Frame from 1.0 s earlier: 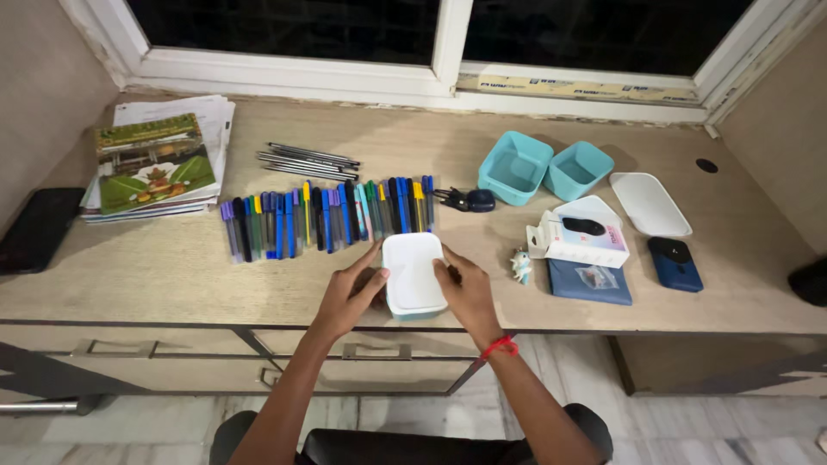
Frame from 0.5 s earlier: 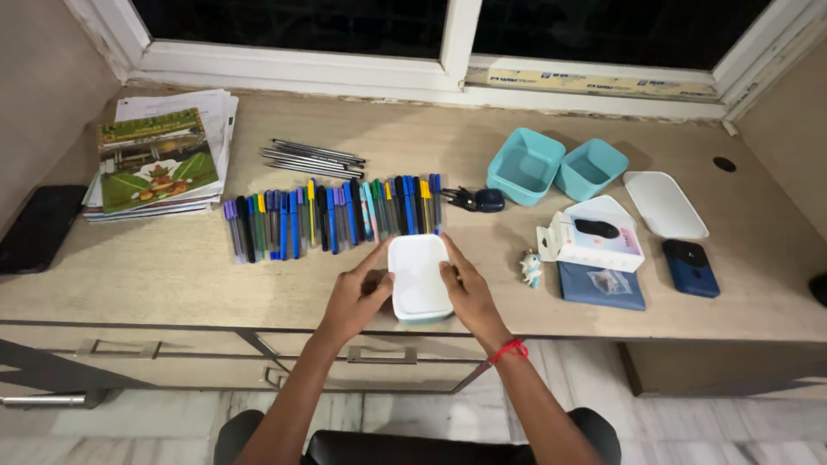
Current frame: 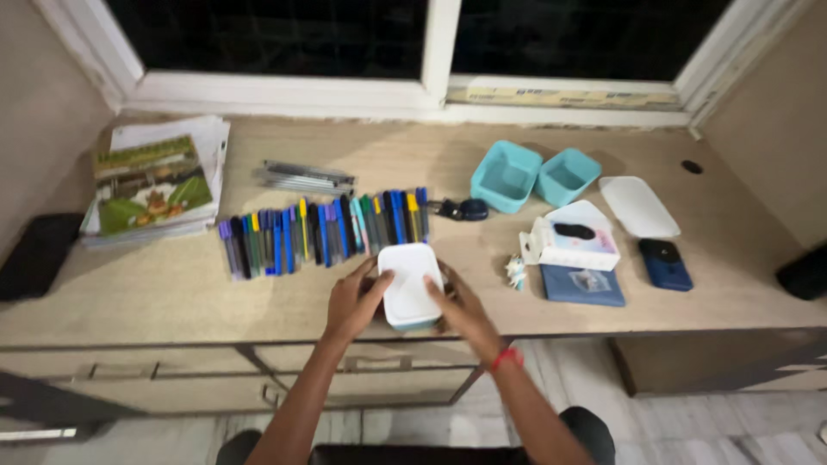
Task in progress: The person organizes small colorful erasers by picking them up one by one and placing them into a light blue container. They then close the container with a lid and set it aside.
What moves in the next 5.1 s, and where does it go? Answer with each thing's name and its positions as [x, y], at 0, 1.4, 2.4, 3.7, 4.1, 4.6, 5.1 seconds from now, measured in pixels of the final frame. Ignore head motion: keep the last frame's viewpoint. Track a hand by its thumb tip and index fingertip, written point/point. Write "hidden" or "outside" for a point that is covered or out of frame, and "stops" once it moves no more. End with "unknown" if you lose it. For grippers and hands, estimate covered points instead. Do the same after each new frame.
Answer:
small teal container with white lid: [410, 285] [435, 133] [432, 126] stops
large open teal container: [505, 176] [505, 176] [500, 175] [468, 262] stops
purple-capped pen: [236, 248] [236, 248] [236, 248] [236, 248] [236, 248] [231, 244] [247, 235]
left hand: [393, 273]/[383, 254] [377, 257]/[339, 212] [376, 256]/[340, 218] [219, 252]/[199, 245] [228, 255]/[214, 252] [224, 262]/[209, 265] [237, 268]/[233, 269]
right hand: [427, 282]/[434, 263] [419, 150]/[437, 125] [506, 210]/[503, 202] [269, 315]/[256, 291] [251, 279]/[240, 259] [256, 284]/[240, 260] [262, 263]/[259, 252]

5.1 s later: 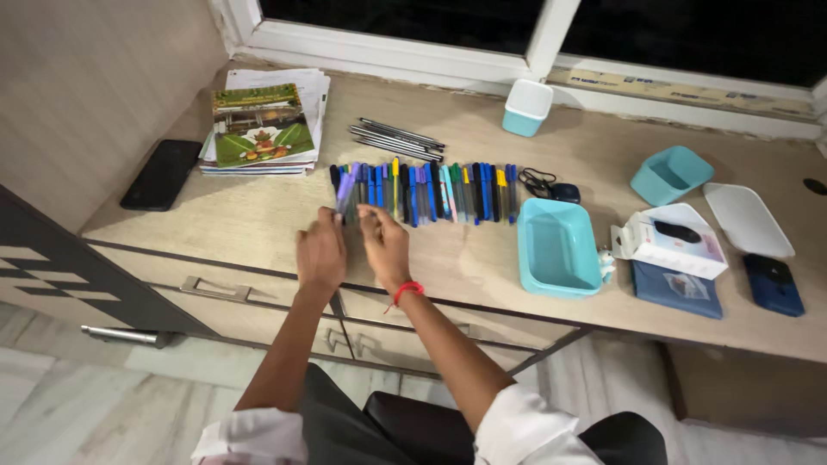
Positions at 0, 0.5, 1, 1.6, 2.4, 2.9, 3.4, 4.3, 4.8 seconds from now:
purple-capped pen: [349, 190] [500, 209] [542, 245] [532, 249] stops
purple-capped pen: [341, 198] [477, 220] [497, 229] [494, 227] [548, 241] [536, 248] stops
left hand: [338, 220]/[332, 220] [468, 234]/[468, 238] [495, 241]/[499, 246] [496, 246]/[495, 244] [494, 244]/[497, 238] [490, 247]/[493, 237] [488, 247]/[491, 238] [448, 243]/[452, 237] [340, 210]/[325, 204]
right hand: [363, 218]/[360, 207] [488, 231]/[489, 223] [544, 260]/[549, 249] [542, 241]/[542, 235] [548, 254]/[555, 244] [542, 264]/[544, 254] [542, 267]/[540, 254] [550, 249]/[547, 242] [438, 255]/[434, 244]

